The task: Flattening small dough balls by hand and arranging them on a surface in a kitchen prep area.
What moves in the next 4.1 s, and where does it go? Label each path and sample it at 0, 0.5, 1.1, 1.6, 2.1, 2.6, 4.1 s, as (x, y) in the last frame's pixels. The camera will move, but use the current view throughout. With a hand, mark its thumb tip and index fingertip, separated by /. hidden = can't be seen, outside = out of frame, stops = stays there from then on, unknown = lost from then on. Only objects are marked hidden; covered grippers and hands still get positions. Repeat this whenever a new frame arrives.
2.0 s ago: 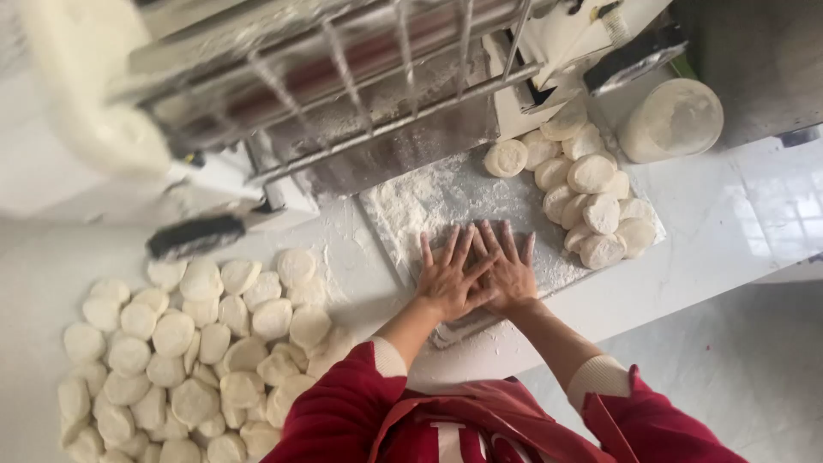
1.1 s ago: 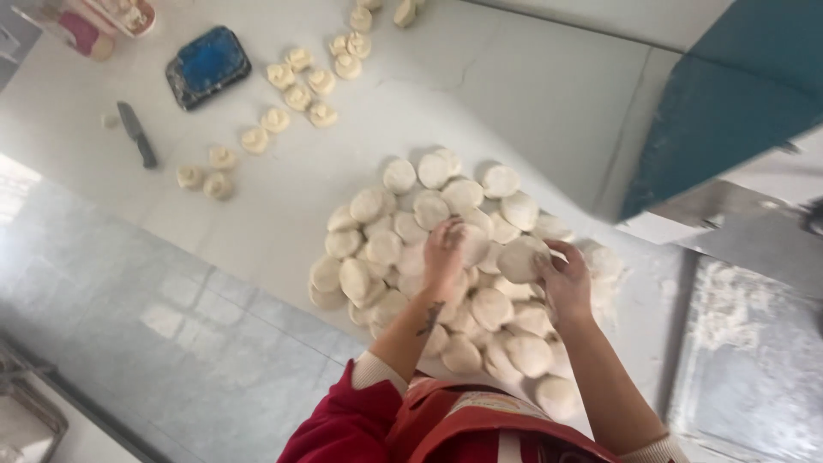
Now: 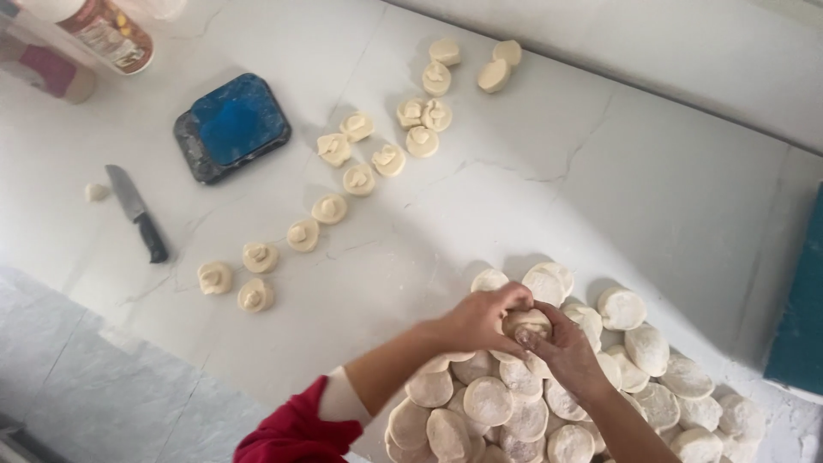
small dough piece: (526, 327) outside outside outside outside hidden hidden
small dough piece: (359, 179) (358, 180) (530, 318) outside hidden hidden hidden
left hand: (527, 363)/(531, 309) (369, 179)/(348, 174) (525, 321)/(521, 294) outside/(744, 441) outside/(766, 459) outside outside
right hand: (518, 334)/(520, 304) outside/(670, 450) outside outside outside outside outside

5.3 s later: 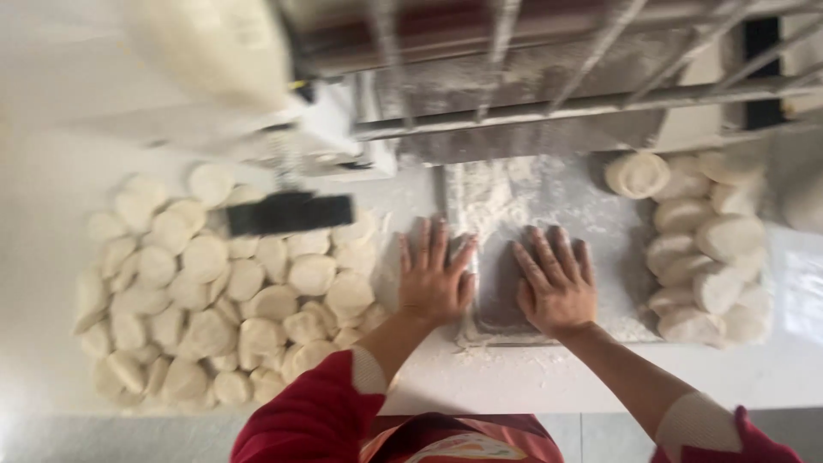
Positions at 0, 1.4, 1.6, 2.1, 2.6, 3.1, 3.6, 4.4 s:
small dough piece: hidden (344, 251) (176, 253) (165, 250) stops
small dough piece: hidden (98, 248) (124, 252) stops
small dough piece: outside outside outside outside (64, 334) (281, 340) (450, 376) (583, 358)
small dough piece: outside outside outside outside outside (7, 244) (30, 280) hidden
left hand: (473, 274)/(477, 237) (134, 246)/(135, 227) (50, 242)/(38, 230) (18, 271)/(18, 269) (36, 256)/(22, 243) (23, 238)/outside (55, 285)/(39, 256) (505, 362)/(510, 346)
right hand: (522, 278)/(512, 244) (351, 249)/(368, 221) (190, 256)/(192, 228) (162, 302)/(165, 289) (122, 307)/(142, 273) (304, 345)/(335, 303) (448, 365)/(472, 341) (558, 348)/(579, 334)

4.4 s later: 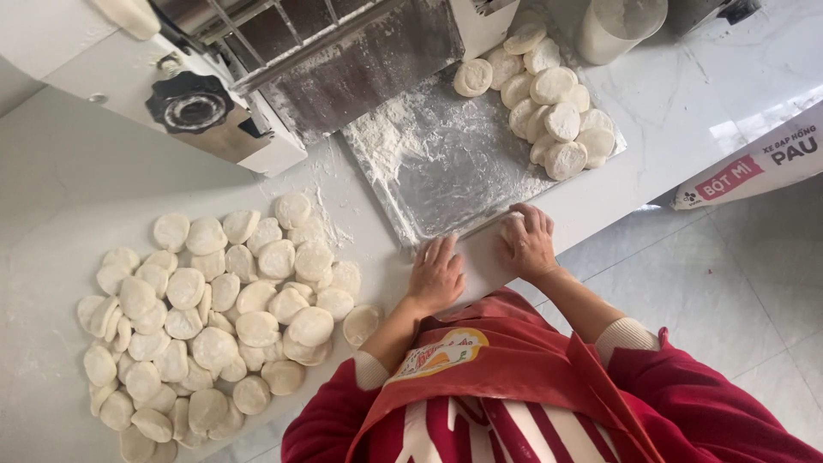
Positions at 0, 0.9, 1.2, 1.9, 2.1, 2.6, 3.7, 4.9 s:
small dough piece: (511, 231) (499, 245) (492, 244) (501, 247) (504, 249) (512, 252) (264, 318) hidden
small dough piece: outside outside outside outside outside outside outside (175, 366)
left hand: (463, 275)/(459, 258) (447, 274)/(421, 259) (451, 281)/(430, 267) (458, 276)/(462, 257) (477, 280)/(479, 243) (459, 260)/(447, 233) (112, 409)/(103, 409) (29, 420)/(15, 422)
right hand: (498, 242)/(504, 220) (494, 254)/(521, 222) (486, 253)/(500, 226) (500, 238)/(496, 213) (482, 248)/(467, 212) (504, 234)/(503, 192) (292, 290)/(288, 283) (143, 379)/(151, 371)

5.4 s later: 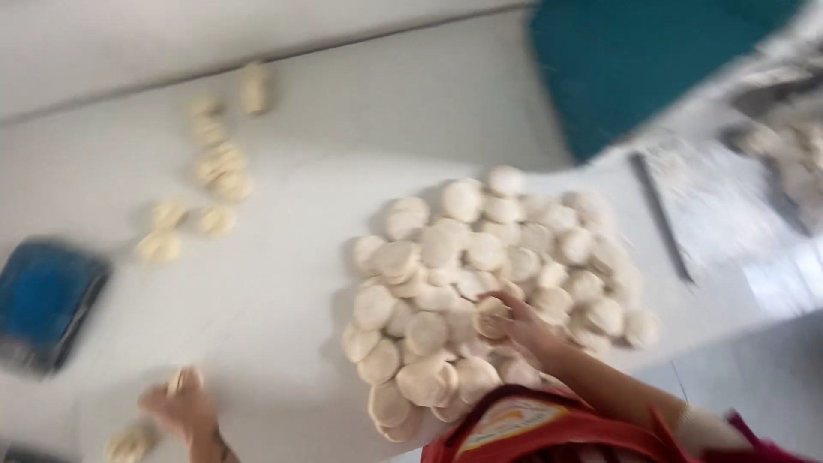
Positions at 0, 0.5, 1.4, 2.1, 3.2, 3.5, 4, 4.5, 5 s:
small dough piece: (491, 316) (584, 272) (630, 183) (628, 262) hidden hidden (681, 243) hidden hidden
small dough piece: (184, 383) (351, 318) hidden hidden hidden hidden (694, 251) hidden hidden
left hand: (190, 361)/(184, 376) (376, 308)/(359, 294) (649, 184)/(652, 171) (652, 248)/(654, 232) (716, 270)/(716, 228) (688, 249)/(674, 221) (662, 267)/(673, 254) (724, 260)/(689, 222) (747, 242)/(711, 218)
right hand: (480, 319)/(479, 299) (585, 296)/(606, 256) (659, 197)/(667, 174) (653, 263)/(665, 240) (683, 257)/(675, 216) (679, 259)/(683, 218) (706, 259)/(713, 254) (681, 250)/(678, 216) (693, 233)/(685, 207)

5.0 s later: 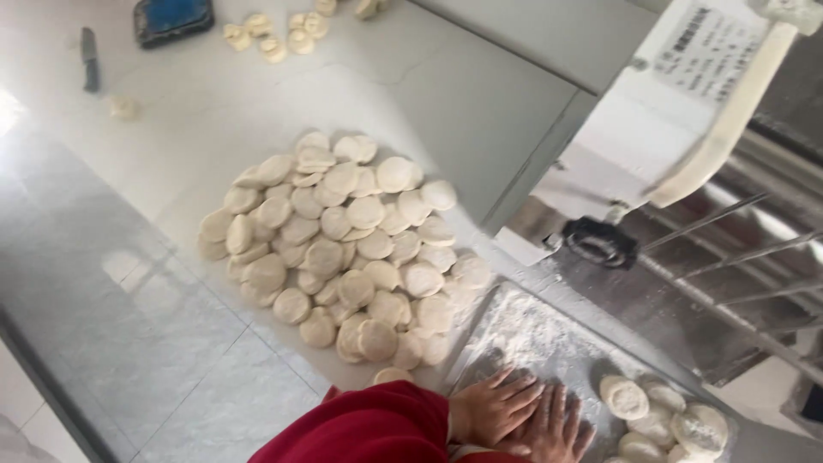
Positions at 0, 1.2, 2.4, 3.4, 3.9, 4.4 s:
small dough piece: (123, 108) (123, 108) (313, 225) (418, 371) (496, 422) (518, 424)
small dough piece: (273, 49) (273, 49) (273, 49) (349, 203) (415, 337) (524, 414)
left hand: (530, 439)/(541, 399) (216, 180)/(217, 175) (296, 77)/(297, 69) unknown
right hand: (532, 408)/(552, 384) (382, 276)/(387, 267) (333, 242)/(346, 233) (386, 353)/(433, 360) (479, 422)/(508, 406) (509, 432)/(536, 415)

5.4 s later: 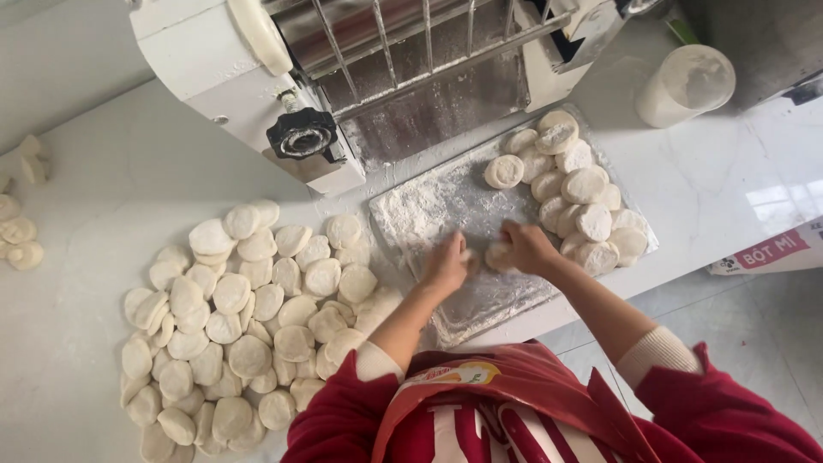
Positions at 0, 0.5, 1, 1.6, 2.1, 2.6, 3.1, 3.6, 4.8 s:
small dough piece: (499, 256) (506, 249) (509, 246) (512, 242) (369, 248) hidden hidden hidden hidden
small dough piece: (469, 261) hidden hidden (465, 257) (357, 255) hidden hidden hidden hidden
small dough piece: outside outside outside outside outside outside outside (38, 330) (272, 328)
small dough piece: outside outside outside outside outside outside outside outside (82, 378)
left hand: (470, 259)/(463, 248) (477, 276)/(468, 263) (503, 284)/(492, 235) (472, 260)/(451, 241) (339, 249)/(343, 249) (124, 326)/(126, 319) (22, 315)/(40, 314) (125, 315)/(121, 288) (92, 364)/(119, 343)
right hand: (500, 254)/(506, 240) (496, 269)/(491, 253) (475, 271)/(466, 231) (513, 247)/(519, 219) (378, 248)/(371, 230) (347, 274)/(355, 263) (363, 249)/(365, 249) (135, 315)/(155, 282) (314, 326)/(335, 292)

